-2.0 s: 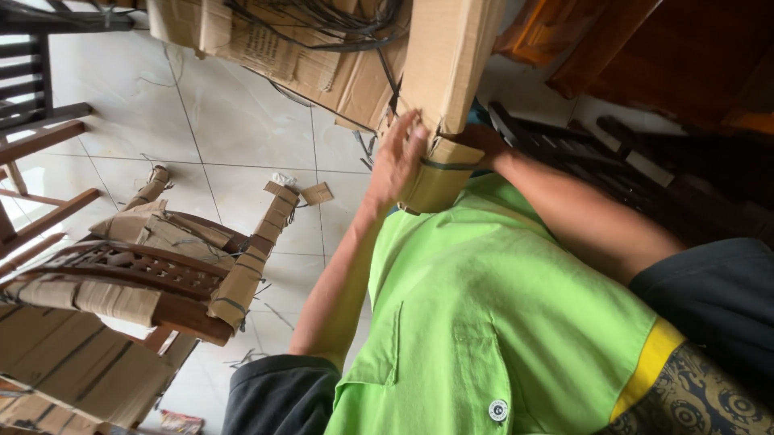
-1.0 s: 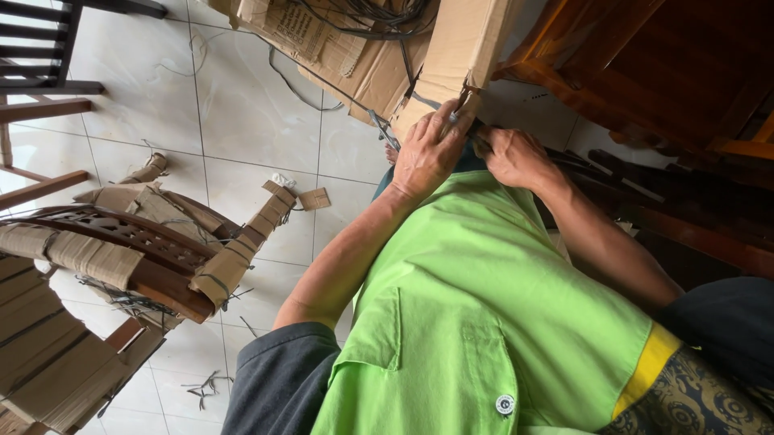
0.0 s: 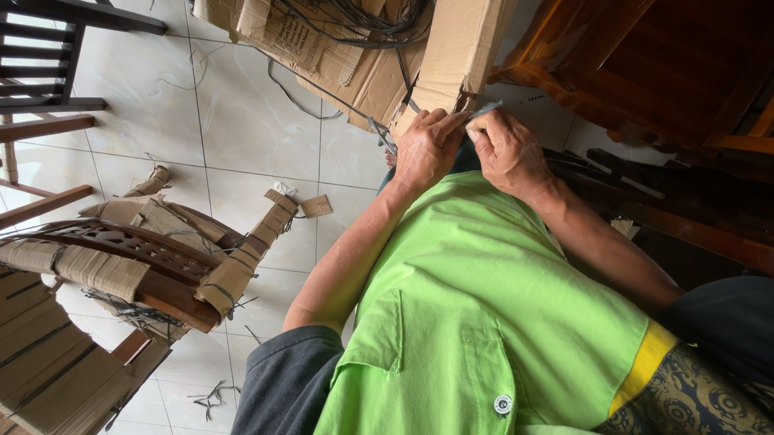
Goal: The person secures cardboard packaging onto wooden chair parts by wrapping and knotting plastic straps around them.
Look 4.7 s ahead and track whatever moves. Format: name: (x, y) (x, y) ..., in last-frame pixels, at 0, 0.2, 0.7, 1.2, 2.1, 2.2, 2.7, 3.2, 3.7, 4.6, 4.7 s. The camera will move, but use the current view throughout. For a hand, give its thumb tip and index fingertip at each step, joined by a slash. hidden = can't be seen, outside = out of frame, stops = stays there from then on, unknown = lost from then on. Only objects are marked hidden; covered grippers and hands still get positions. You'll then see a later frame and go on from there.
dark gray plastic strap: (469, 116) (458, 114) (454, 114) (461, 118) (468, 122) (466, 118) (447, 117) (451, 110) (444, 121) (461, 123) (467, 127)
left hand: (462, 129)/(466, 121) (457, 138)/(452, 140) (459, 128)/(446, 138) (462, 121)/(458, 129) (464, 122)/(457, 124) (458, 119)/(454, 118) (437, 103)/(434, 85) (452, 119)/(442, 121) (428, 121)/(421, 130) (457, 110)/(457, 121) (461, 114)/(459, 119)
right hand: (471, 131)/(469, 129) (454, 125)/(451, 118) (461, 115)/(458, 106) (473, 124)/(472, 122) (470, 134)/(469, 110) (459, 130)/(461, 99) (449, 124)/(448, 123) (461, 122)/(463, 119) (477, 117)/(485, 130) (491, 142)/(488, 152) (490, 138)/(494, 152)

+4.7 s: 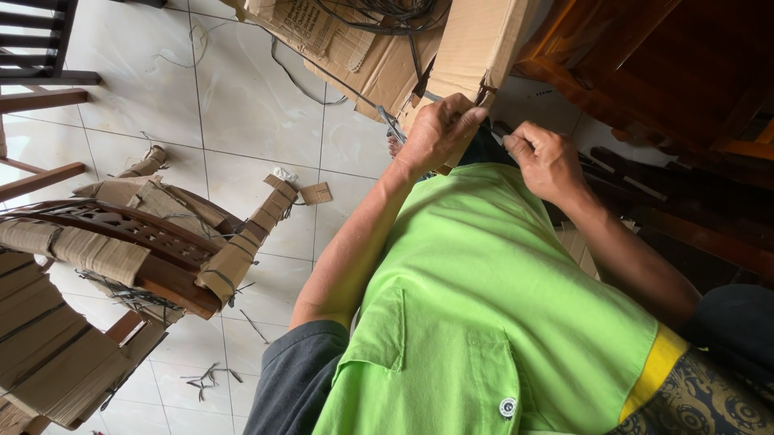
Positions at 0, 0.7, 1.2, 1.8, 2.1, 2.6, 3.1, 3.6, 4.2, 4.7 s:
dark gray plastic strap: (489, 124) (477, 108) (474, 102) (477, 101) (473, 97) (476, 102) (477, 107) (475, 109) (471, 117) (395, 144)
left hand: (485, 111)/(481, 115) (481, 119)/(469, 127) (474, 109)/(468, 106) (467, 122)/(462, 87) (465, 112)/(465, 84) (470, 116)/(470, 116) (474, 125)/(471, 117) (466, 125)/(463, 124) (458, 139)/(450, 134) (456, 157)/(436, 122)
right hand: (511, 137)/(514, 151) (485, 111)/(479, 99) (487, 120)/(488, 114) (485, 111)/(480, 109) (483, 109)/(477, 109) (479, 108)/(478, 118) (478, 107)/(480, 117) (476, 109)/(483, 115) (492, 108)/(495, 114) (518, 69)/(524, 67)

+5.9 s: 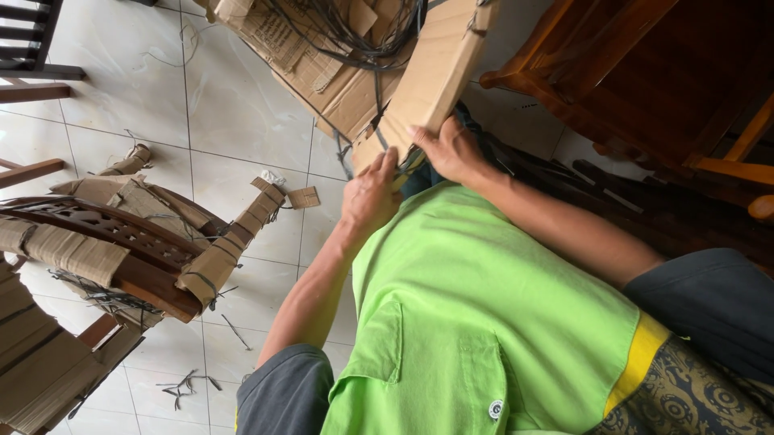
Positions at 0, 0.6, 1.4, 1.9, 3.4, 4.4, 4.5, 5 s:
dark gray plastic strap: hidden hidden hidden hidden (321, 47) outside outside outside
left hand: (395, 197)/(394, 152) (398, 194)/(382, 148) (453, 119)/(418, 99) outside (316, 45)/(322, 50) outside outside outside
right hand: (398, 131)/(427, 137) (473, 116)/(491, 120) (569, 66)/(567, 62) outside outside outside outside outside

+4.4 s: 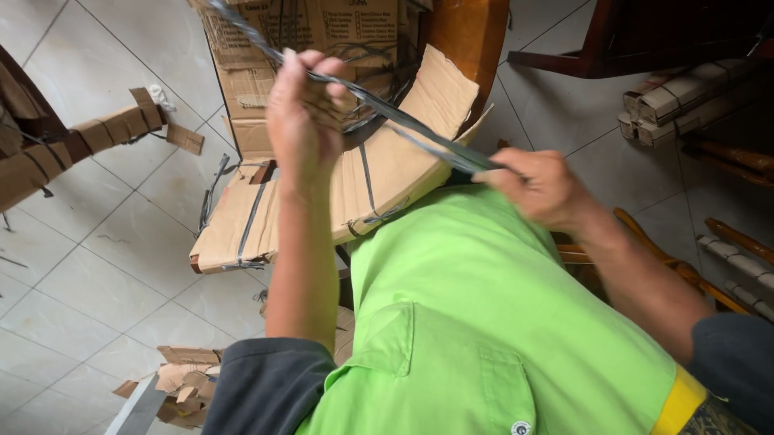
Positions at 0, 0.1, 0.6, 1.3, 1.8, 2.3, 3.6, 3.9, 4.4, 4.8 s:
dark gray plastic strap: (387, 111) (398, 114) (446, 153) (434, 169) (428, 177) (429, 179) (481, 131) (487, 136) (487, 135) (479, 121)
left hand: (290, 54)/(317, 60) (270, 54)/(292, 52) (427, 88)/(398, 85) (410, 96)/(418, 79) (437, 65)/(431, 81) (448, 71)/(438, 79) (479, 137)/(491, 113) (491, 129)/(490, 121) (482, 136)/(489, 124) (472, 127)/(476, 119)
right hand: (488, 176)/(479, 181) (539, 183)/(530, 185) (528, 204)/(520, 212) (516, 185)/(507, 180) (467, 129)/(475, 97) (459, 131)/(456, 132) (473, 145)/(471, 141) (487, 154)/(486, 158) (480, 141)/(493, 157) (478, 137)/(489, 152)

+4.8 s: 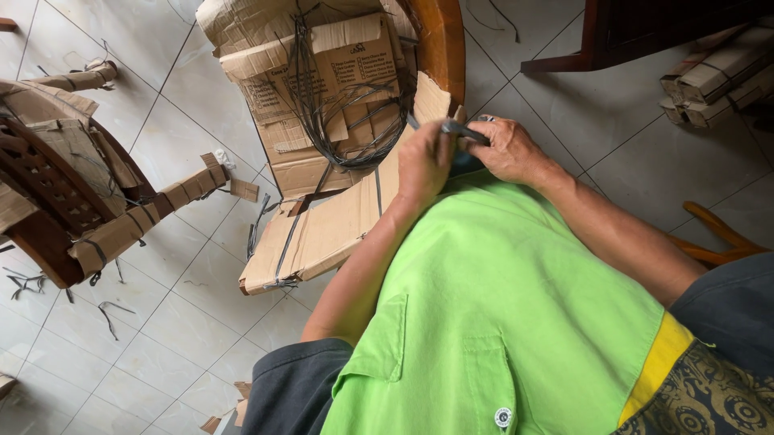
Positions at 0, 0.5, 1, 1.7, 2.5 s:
dark gray plastic strap: (457, 128) (448, 107) (458, 118) (442, 124) (427, 139)
left hand: (449, 134)/(452, 126) (445, 117)/(449, 104) (448, 134)/(459, 115) (443, 129)/(445, 141) (415, 115)/(408, 102)
right hand: (461, 142)/(474, 155) (464, 149)/(472, 157) (451, 139)/(459, 151) (459, 135)/(455, 125) (437, 142)/(446, 145)

